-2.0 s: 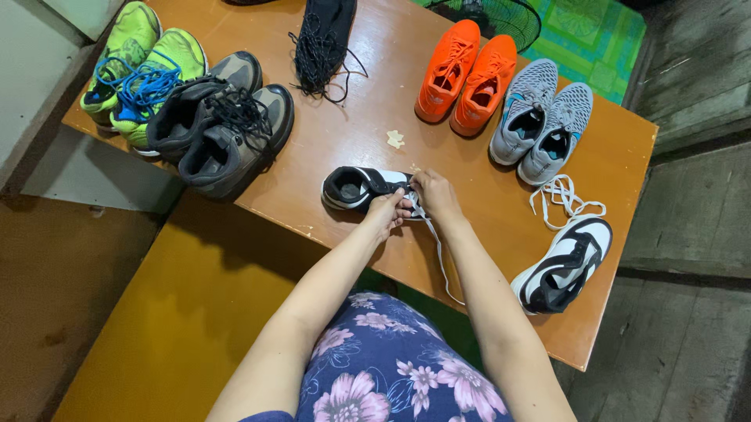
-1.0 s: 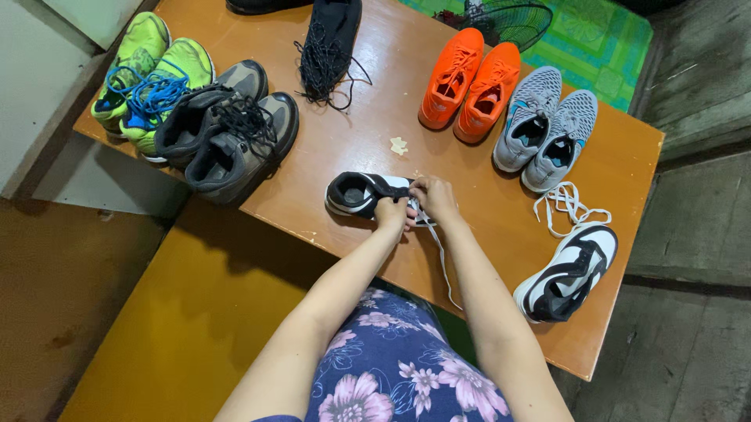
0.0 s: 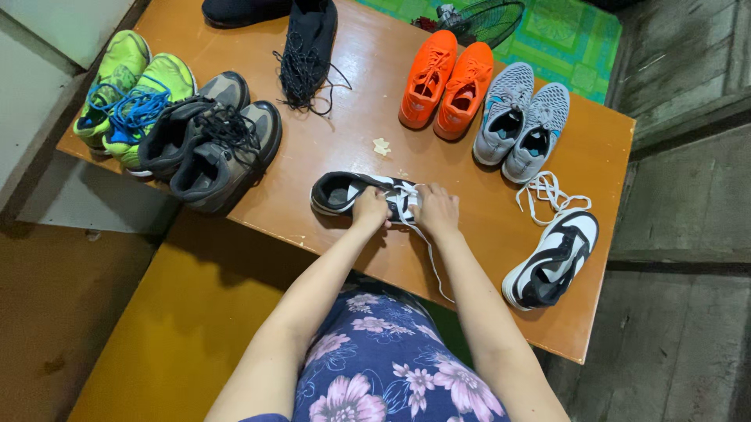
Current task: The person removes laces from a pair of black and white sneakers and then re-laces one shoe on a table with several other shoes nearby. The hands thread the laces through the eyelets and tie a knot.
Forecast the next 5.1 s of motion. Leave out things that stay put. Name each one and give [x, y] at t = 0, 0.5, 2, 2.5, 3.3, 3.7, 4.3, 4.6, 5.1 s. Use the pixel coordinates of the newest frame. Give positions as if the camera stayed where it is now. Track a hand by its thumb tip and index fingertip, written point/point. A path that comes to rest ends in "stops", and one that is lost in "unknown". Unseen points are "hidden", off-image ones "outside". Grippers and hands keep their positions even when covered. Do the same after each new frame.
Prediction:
white shoelace: [407, 213] [408, 214] [392, 193] [390, 198] [394, 195] [395, 195] [396, 200] [393, 203] [441, 197]
left hand: [382, 191]/[384, 194] [343, 176]/[343, 175] [309, 133]/[310, 141] [311, 133]/[298, 131] [345, 160]/[343, 170] [332, 155]/[334, 165] [331, 150]/[337, 160] [328, 150]/[333, 156] [362, 173]/[364, 169]
right hand: [411, 209]/[418, 189] [411, 208]/[417, 189] [409, 216]/[411, 196] [408, 218]/[410, 197] [410, 218]/[407, 192] [409, 216]/[408, 193] [406, 217]/[410, 215] [402, 229]/[404, 224] [495, 181]/[495, 174]

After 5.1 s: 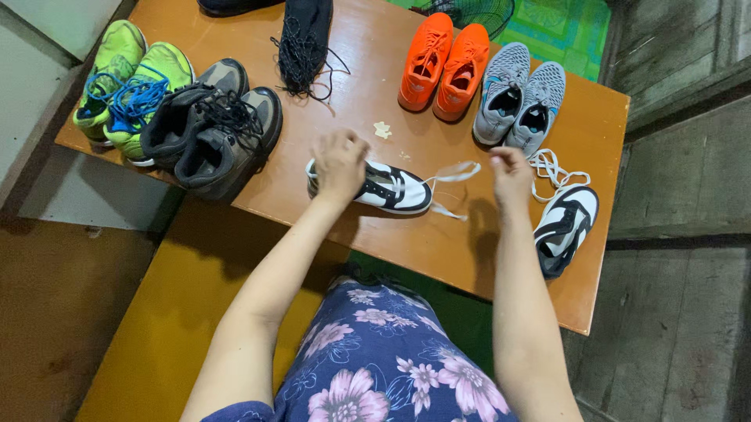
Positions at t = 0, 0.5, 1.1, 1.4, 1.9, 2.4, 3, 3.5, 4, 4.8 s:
white shoelace: [440, 179] [435, 178] [441, 176] [444, 175] [444, 173] [428, 175] [412, 171] [407, 169] [404, 167] [401, 168]
left hand: [360, 155]/[362, 151] [380, 186]/[382, 180] [382, 196]/[385, 191] [382, 192]/[389, 190] [384, 180]/[389, 175] [384, 179]/[388, 174] [384, 179]/[389, 172] stops
right hand: [493, 160]/[493, 153] [445, 206]/[442, 197] [447, 195]/[444, 191] [448, 195]/[446, 191] [449, 196]/[454, 193] [430, 187]/[429, 186] [402, 180]/[404, 176] stops

